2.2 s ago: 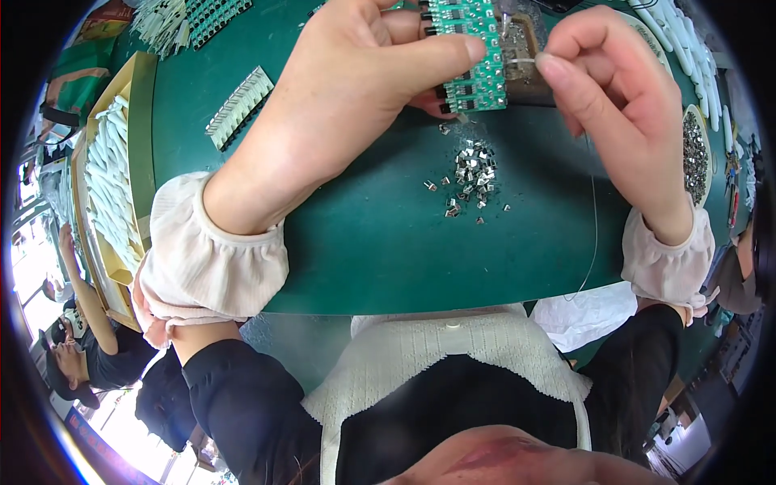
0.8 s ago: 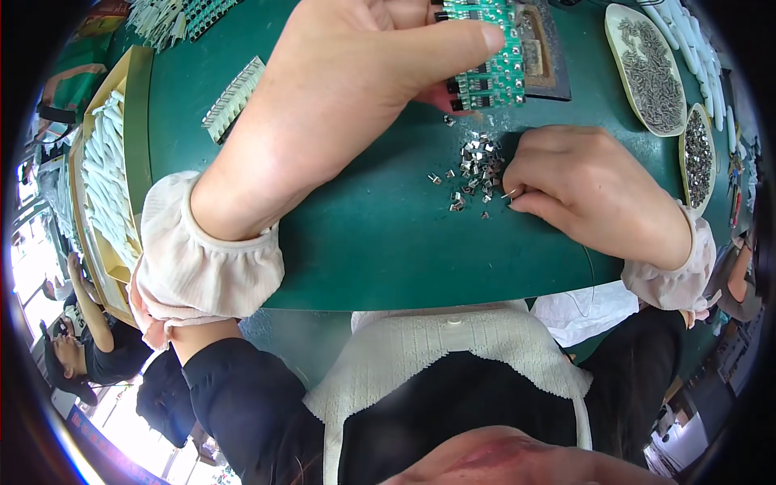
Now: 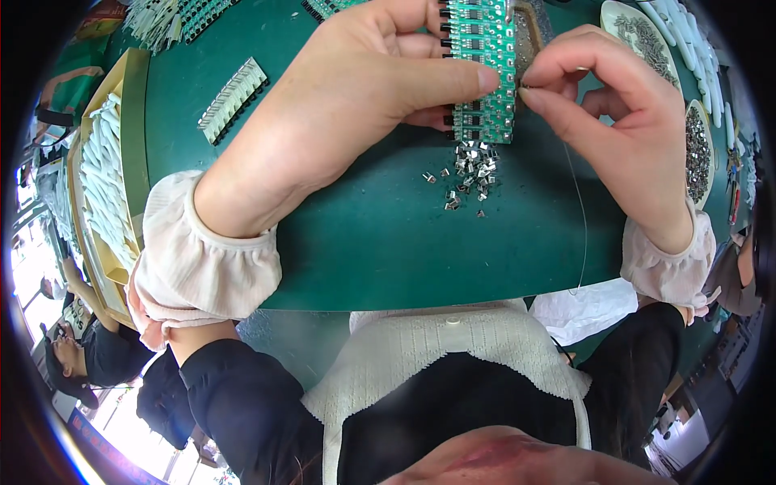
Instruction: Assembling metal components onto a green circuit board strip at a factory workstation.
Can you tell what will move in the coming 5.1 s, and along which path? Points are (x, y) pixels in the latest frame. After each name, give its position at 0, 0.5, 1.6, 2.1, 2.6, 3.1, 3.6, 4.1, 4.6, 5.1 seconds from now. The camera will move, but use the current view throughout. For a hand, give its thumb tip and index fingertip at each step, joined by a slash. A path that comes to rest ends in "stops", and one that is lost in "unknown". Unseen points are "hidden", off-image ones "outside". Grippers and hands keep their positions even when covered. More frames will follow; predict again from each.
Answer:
green circuit board strip: (481, 65) (484, 62) (493, 35) (490, 37) (482, 52) (468, 45) (472, 57) (488, 34) (487, 46) (476, 59)
thin solder wire: (577, 188) (584, 190) (597, 172) (587, 171) (577, 200) (568, 222) (561, 182) (582, 177) (584, 182) (561, 174)
small metal clip: hidden hidden hidden hidden hidden (512, 149) (522, 78) stops
left hand: (479, 80)/(487, 44) (475, 72)/(484, 43) (487, 29)/outside (485, 23)/outside (479, 40)/outside (468, 49)/(458, 2) (469, 63)/(475, 29) (475, 17)/outside (473, 33)/outside (474, 70)/(476, 27)
right hand: (542, 102)/(537, 77) (545, 121)/(540, 82) (546, 45)/(564, 44) (535, 38)/(553, 37) (541, 138)/(539, 119) (532, 153)/(526, 139) (518, 74)/(517, 54) (551, 73)/(560, 54) (552, 72)/(549, 51) (551, 80)/(540, 57)

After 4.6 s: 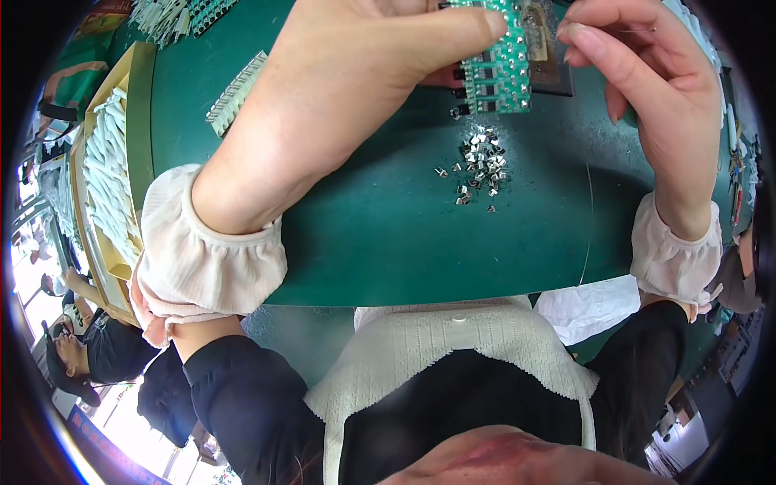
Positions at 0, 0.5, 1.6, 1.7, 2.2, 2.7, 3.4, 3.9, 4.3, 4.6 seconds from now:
green circuit board strip: (495, 39) (483, 52) (484, 75) (478, 67) (488, 72) (498, 39) (505, 36) (503, 44) (502, 54) (477, 37)
thin solder wire: (589, 172) (567, 163) (589, 182) (588, 180) (589, 178) (630, 178) (616, 171) (615, 165) (614, 173) (592, 218)
left hand: (482, 25)/outside (481, 62)/(483, 22) (469, 66)/(475, 41) (477, 59)/(482, 33) (477, 107)/(495, 60) (520, 35)/outside (519, 6)/outside (507, 31)/outside (488, 39)/outside outside
right hand: (557, 65)/(553, 45) (556, 73)/(545, 50) (543, 94)/(535, 64) (542, 99)/(531, 57) (547, 99)/(537, 58) (559, 64)/(566, 46) (557, 48)/(574, 47) (560, 71)/(572, 60) (573, 105)/(570, 86) (525, 128)/(519, 107)

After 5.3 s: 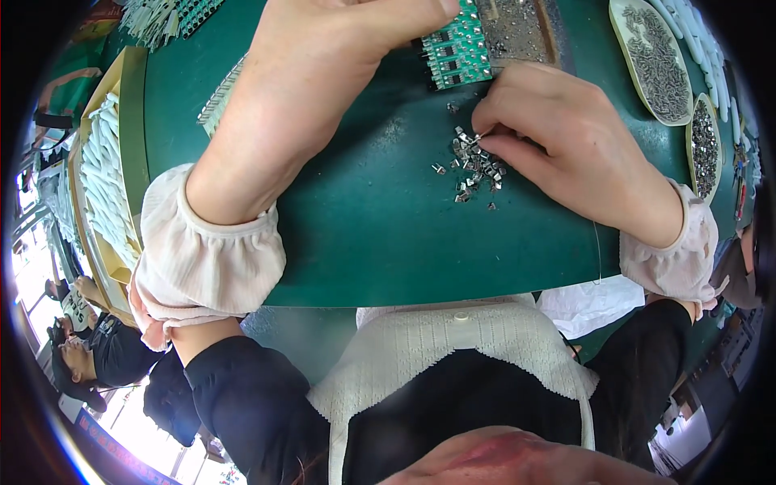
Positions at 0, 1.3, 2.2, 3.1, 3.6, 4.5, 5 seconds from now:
green circuit board strip: (453, 27) (478, 75) (474, 84) (495, 41) (496, 43) (470, 53) (467, 76)
thin solder wire: (597, 230) (595, 184) (588, 183) (602, 163) (600, 163) (578, 223) (571, 183)
small metal clip: (478, 138) (522, 62) hidden hidden hidden hidden hidden
small metal clip: hidden hidden hidden hidden hidden (504, 154) (509, 112)
left hand: outside (460, 50)/(464, 35) (472, 43)/(458, 3) outside outside (463, 13)/outside (455, 35)/(445, 25)
right hand: (497, 140)/(491, 121) (549, 66)/(535, 44) (526, 111)/(523, 62) (497, 90)/(494, 59) (521, 76)/(525, 61) (523, 154)/(519, 134) (541, 120)/(533, 105)

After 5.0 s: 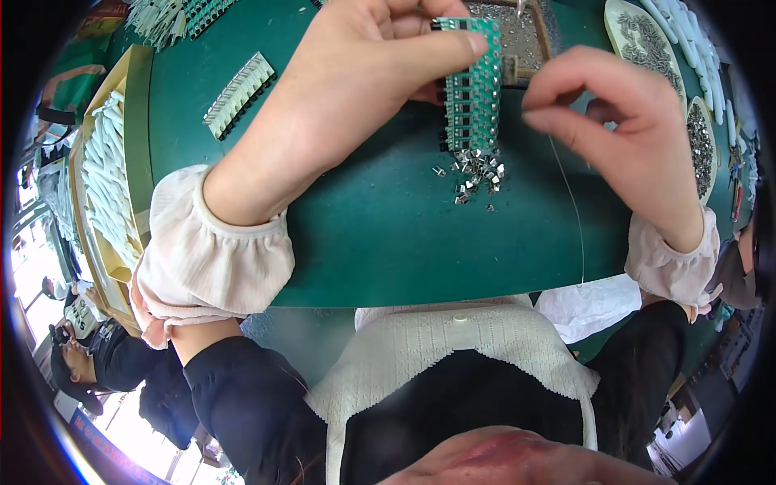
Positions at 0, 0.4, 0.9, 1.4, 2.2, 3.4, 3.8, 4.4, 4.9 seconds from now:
green circuit board strip: (472, 84) (481, 104) (482, 105) (489, 104) (415, 106) (345, 88) (354, 101) (398, 114) (416, 112)
thin solder wire: (570, 188) (580, 189) (588, 193) (590, 192) (549, 213) (474, 181) (487, 183) (552, 218) (559, 205)
small metal clip: (511, 119) (515, 81) hidden hidden hidden hidden hidden hidden hidden
left hand: (461, 44)/(452, 33) (470, 64)/(462, 50) (470, 68)/(458, 47) (501, 90)/(492, 47) (412, 69)/(389, 45) (352, 54)/(327, 30) (359, 65)/(334, 36) (402, 81)/(379, 52) (415, 80)/(394, 49)
right hand: (542, 127)/(535, 112) (538, 93)/(531, 73) (539, 108)/(529, 63) (540, 100)/(530, 64) (457, 102)/(462, 76) (401, 83)/(413, 62) (405, 97)/(419, 73) (450, 113)/(458, 80) (523, 140)/(525, 122)

